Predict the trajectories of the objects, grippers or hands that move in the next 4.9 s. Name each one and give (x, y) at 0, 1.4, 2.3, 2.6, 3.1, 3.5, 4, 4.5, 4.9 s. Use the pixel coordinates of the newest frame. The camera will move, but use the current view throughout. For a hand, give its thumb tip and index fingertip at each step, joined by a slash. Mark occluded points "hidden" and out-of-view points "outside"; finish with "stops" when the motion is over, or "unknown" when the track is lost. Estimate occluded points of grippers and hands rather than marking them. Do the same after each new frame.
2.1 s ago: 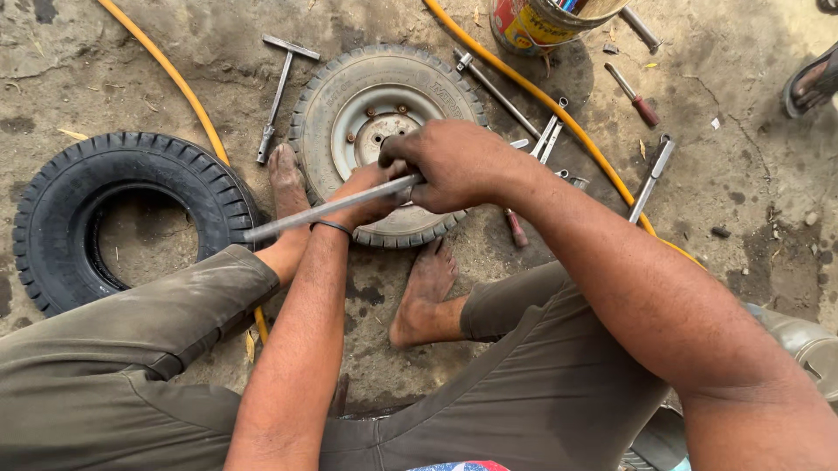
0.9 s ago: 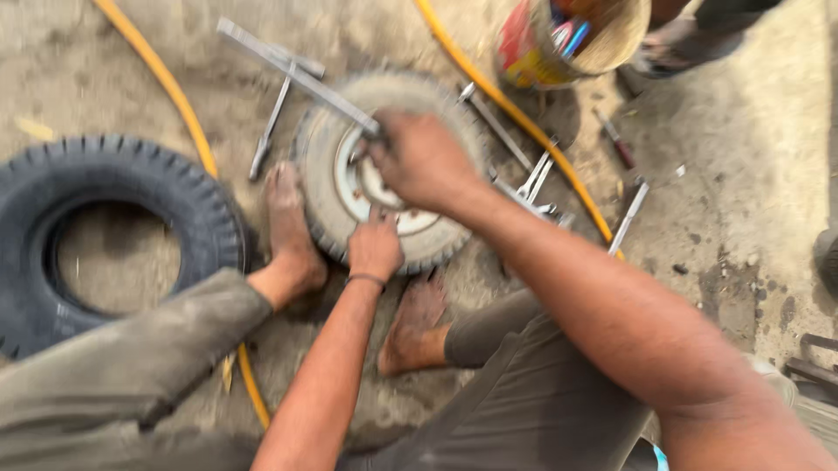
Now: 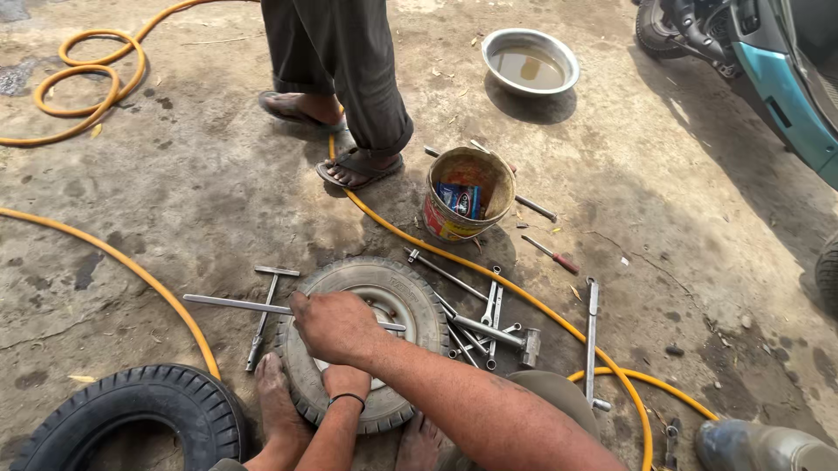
long steel T-handle socket wrench: (299, 311) (312, 300) (319, 290) (329, 287) (327, 285) (343, 281) (362, 286) (339, 281) (347, 285)
left hand: (365, 359)/(359, 354) (373, 353)/(377, 355) (241, 297)/(237, 301) (310, 255)/(299, 269) (306, 264)/(300, 276) (324, 264)/(317, 283) (337, 284)/(337, 294) (304, 264)/(302, 277) (314, 273)/(306, 278)
right hand: (304, 323)/(309, 313) (314, 313)/(328, 299) (320, 307)/(332, 291) (351, 309)/(367, 291) (348, 292)/(373, 283) (377, 274)/(394, 271) (387, 288)/(405, 277) (378, 296)/(400, 282) (386, 313)/(418, 296)

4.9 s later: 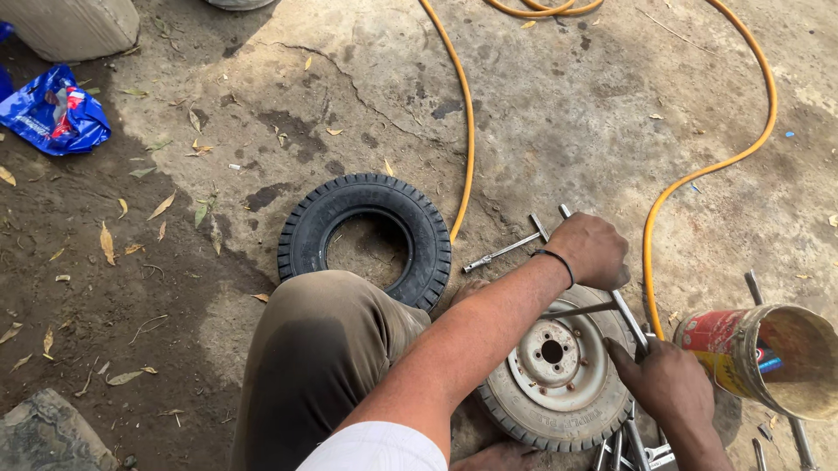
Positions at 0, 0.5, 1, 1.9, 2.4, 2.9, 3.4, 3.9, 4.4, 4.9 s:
long steel T-handle socket wrench: (617, 300) (635, 313) (620, 317) (595, 308) (574, 302) (626, 316) (612, 291) (602, 301) (606, 297) (614, 317)
left hand: (620, 269)/(599, 263) (645, 292)/(608, 285) (612, 321)/(568, 311) (612, 355)/(602, 366) (564, 289)/(558, 301) unknown
right hand: (614, 349)/(651, 368) (648, 339)/(672, 354) (674, 308)/(682, 329) (661, 252)/(627, 263) (573, 268)/(580, 253) (620, 337)/(617, 334) (670, 291)/(696, 273) (617, 256)/(625, 259) (584, 328)/(624, 290) (674, 308)/(666, 293)

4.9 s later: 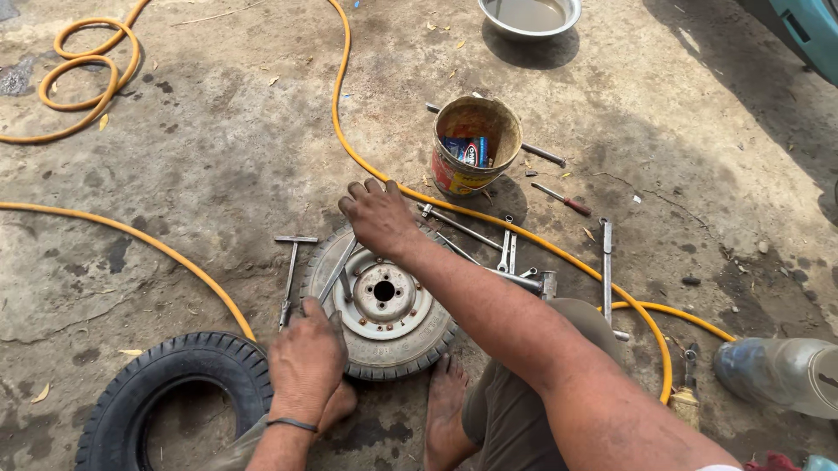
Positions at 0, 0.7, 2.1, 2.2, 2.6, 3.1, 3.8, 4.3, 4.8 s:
long steel T-handle socket wrench: (340, 264) (337, 257) (337, 261) (331, 264) (337, 275) (315, 277) (333, 275) (342, 292) (356, 284)
left hand: (324, 317)/(310, 314) (370, 287)/(382, 299) (337, 286)/(317, 292) (331, 289)/(318, 299) (350, 282)/(352, 303) (274, 285)/(289, 294) (326, 318)/(302, 329) (368, 326)/(378, 337) (352, 294)/(349, 302)
right hand: (363, 214)/(352, 208) (277, 230)/(311, 177) (361, 223)/(345, 204) (360, 236)/(345, 193) (290, 223)/(314, 152) (315, 297)/(302, 243) (347, 229)/(344, 225) (307, 243)/(322, 168) (314, 277)/(296, 220)

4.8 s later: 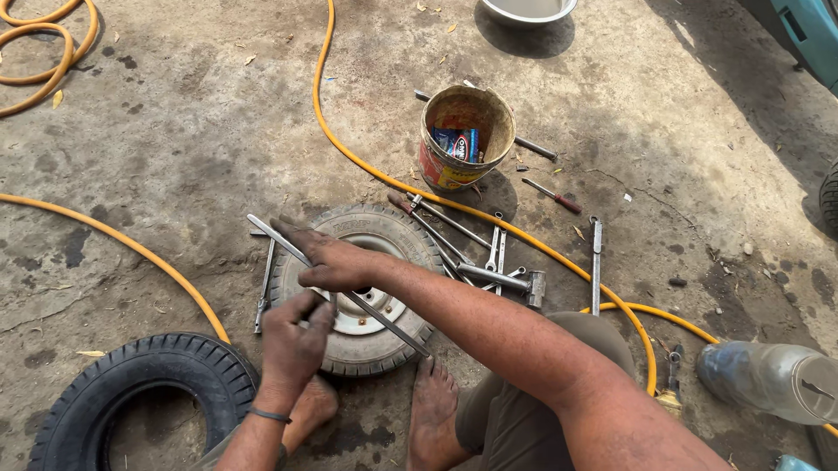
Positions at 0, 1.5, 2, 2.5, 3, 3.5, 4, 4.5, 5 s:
long steel T-handle socket wrench: (343, 289) (296, 273) (295, 276) (300, 286) (305, 270) (323, 275) (325, 256) (350, 262) (351, 256)
left hand: (337, 302)/(335, 310) (291, 258)/(272, 238) (283, 258)/(257, 283) (305, 338)/(294, 345) (300, 294)/(287, 264) (313, 330)/(309, 315) (361, 319)/(342, 316) (356, 308)/(348, 296) (355, 299)/(338, 288)
right hand: (299, 283)/(279, 224) (315, 305)/(290, 245) (334, 268)/(302, 245) (304, 265)/(335, 215) (335, 292)/(287, 262) (336, 244)/(305, 219) (325, 271)/(312, 222) (357, 223)/(325, 203) (346, 249)/(332, 213)

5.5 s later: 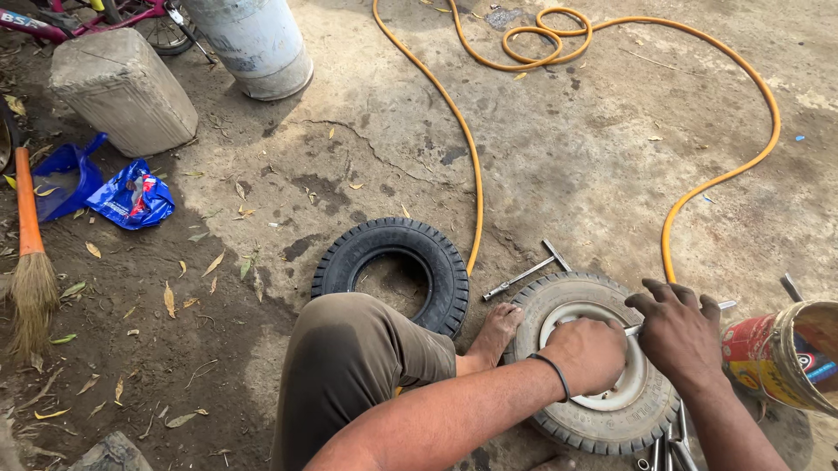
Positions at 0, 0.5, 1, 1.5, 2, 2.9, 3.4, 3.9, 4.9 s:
long steel T-handle socket wrench: (628, 331) (620, 314) (607, 324) (620, 319) (654, 337) (627, 316) (614, 340) (597, 327) (637, 331)
left hand: (604, 350)/(602, 334) (607, 360)/(598, 341) (587, 345)/(585, 344) (607, 310)/(623, 254) (643, 345)/(642, 344) (621, 347)/(624, 341) (603, 355)/(608, 349) (603, 346)/(611, 337) (526, 340)/(528, 340)
right hand: (645, 319)/(631, 295) (612, 304)/(635, 287) (650, 309)/(661, 286) (605, 327)/(600, 299) (638, 311)/(640, 289) (613, 337)/(619, 342) (587, 358)/(599, 350) (591, 347)/(620, 361) (632, 339)/(635, 339)

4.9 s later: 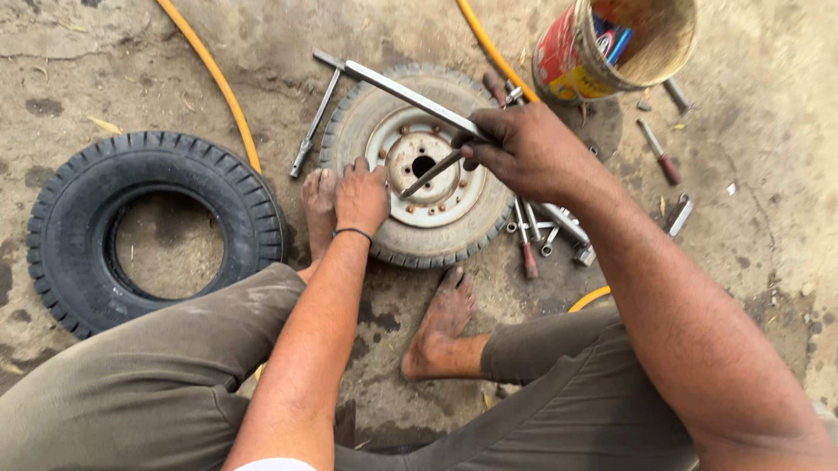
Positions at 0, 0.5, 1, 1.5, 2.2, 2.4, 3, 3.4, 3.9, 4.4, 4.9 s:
long steel T-handle socket wrench: (469, 133) (462, 113) (470, 122) (473, 133) (451, 190) (461, 190) (471, 160) (472, 137) (441, 206) (452, 177) (426, 186)
left hand: (374, 181)/(376, 179) (398, 183)/(396, 187) (384, 178)/(385, 177) (393, 184)/(395, 178) (388, 185)/(389, 180) (389, 183)/(390, 179) (390, 179)/(388, 180) (396, 189)/(395, 182) (393, 185)/(396, 182) (398, 189)/(396, 183) (402, 187)/(394, 182)
right hand: (468, 148)/(471, 144) (460, 128)/(462, 129) (463, 135)/(465, 138) (468, 147)/(469, 154) (458, 195)/(447, 190) (473, 188)/(460, 187) (481, 176)/(473, 166) (478, 162)/(470, 157) (437, 179)/(439, 177) (453, 178)/(446, 178) (440, 187)/(420, 154)

